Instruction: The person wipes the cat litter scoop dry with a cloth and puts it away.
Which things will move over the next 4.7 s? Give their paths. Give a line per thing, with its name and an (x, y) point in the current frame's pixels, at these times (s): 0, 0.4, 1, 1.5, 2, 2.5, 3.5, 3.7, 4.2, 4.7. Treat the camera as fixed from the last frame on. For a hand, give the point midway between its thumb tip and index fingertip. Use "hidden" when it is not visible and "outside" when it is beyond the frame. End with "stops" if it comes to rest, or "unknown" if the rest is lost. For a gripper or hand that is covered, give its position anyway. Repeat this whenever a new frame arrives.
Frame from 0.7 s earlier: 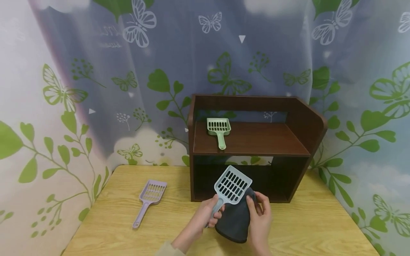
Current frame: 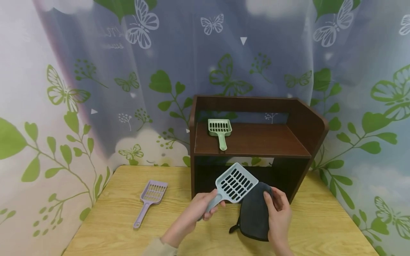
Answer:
light blue litter scoop: (231, 188) (241, 170) (251, 139) (249, 132) stops
dark gray cloth: (255, 212) (257, 213) (257, 215) (257, 217) (255, 218) (252, 218) (242, 217) stops
left hand: (220, 195) (229, 176) (244, 145) (250, 137) (252, 138) (249, 134) (172, 144) (158, 157) (142, 191) (149, 202)
right hand: (263, 186) (265, 187) (264, 188) (264, 190) (261, 191) (258, 191) (247, 189) stops

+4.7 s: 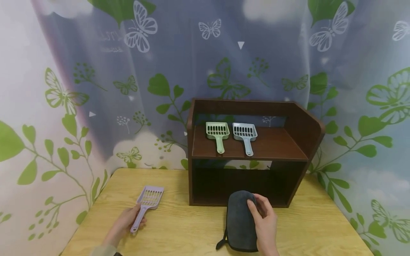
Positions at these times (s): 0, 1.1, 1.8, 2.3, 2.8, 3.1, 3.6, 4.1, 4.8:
lavender litter scoop: (149, 202) (163, 205) (190, 212) (213, 211) (215, 212) (214, 210) (219, 208) (220, 207) (214, 204)
dark gray cloth: (242, 220) (242, 219) (246, 214) (241, 208) (238, 193) (242, 192) (245, 188) (241, 190) (239, 192)
left hand: (147, 205) (159, 210) (183, 214) (204, 211) (212, 208) (213, 207) (214, 207) (214, 208) (211, 204)
right hand: (248, 192) (248, 191) (250, 187) (241, 182) (217, 198) (216, 197) (226, 191) (230, 189) (217, 201)

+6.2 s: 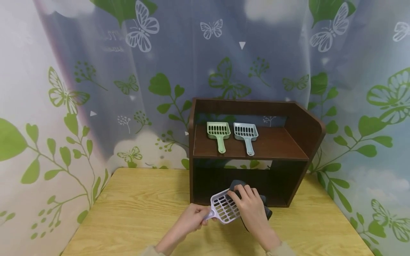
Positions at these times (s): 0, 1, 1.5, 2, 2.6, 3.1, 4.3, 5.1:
lavender litter scoop: (222, 208) (224, 200) (225, 211) (225, 217) (226, 218) (224, 212) (221, 190) (223, 194)
dark gray cloth: (244, 191) (239, 222) (244, 214) (242, 211) (231, 206) (245, 214) (224, 221) (232, 218)
left hand: (213, 209) (212, 203) (211, 212) (209, 214) (210, 214) (210, 210) (215, 197) (216, 201)
right hand: (232, 191) (247, 187) (243, 182) (227, 192) (222, 193) (239, 184) (238, 198) (245, 191)

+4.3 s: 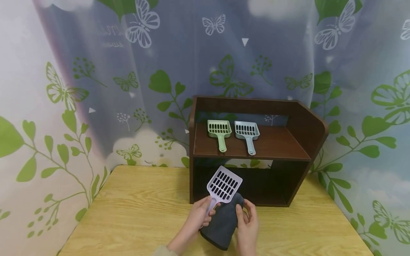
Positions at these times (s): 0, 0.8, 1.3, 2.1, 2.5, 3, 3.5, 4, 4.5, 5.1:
lavender litter scoop: (222, 189) (224, 193) (225, 198) (252, 182) (270, 158) (283, 136) (276, 133) (275, 134) (278, 135) (279, 135)
dark gray cloth: (224, 221) (232, 218) (246, 211) (280, 222) (289, 228) (287, 229) (283, 230) (277, 232) (268, 232) (273, 227)
left hand: (215, 196) (216, 201) (216, 201) (239, 186) (255, 165) (270, 141) (279, 141) (281, 143) (283, 147) (270, 137)
right hand: (238, 197) (245, 191) (259, 185) (291, 195) (299, 201) (297, 202) (295, 203) (286, 205) (259, 212) (258, 218)

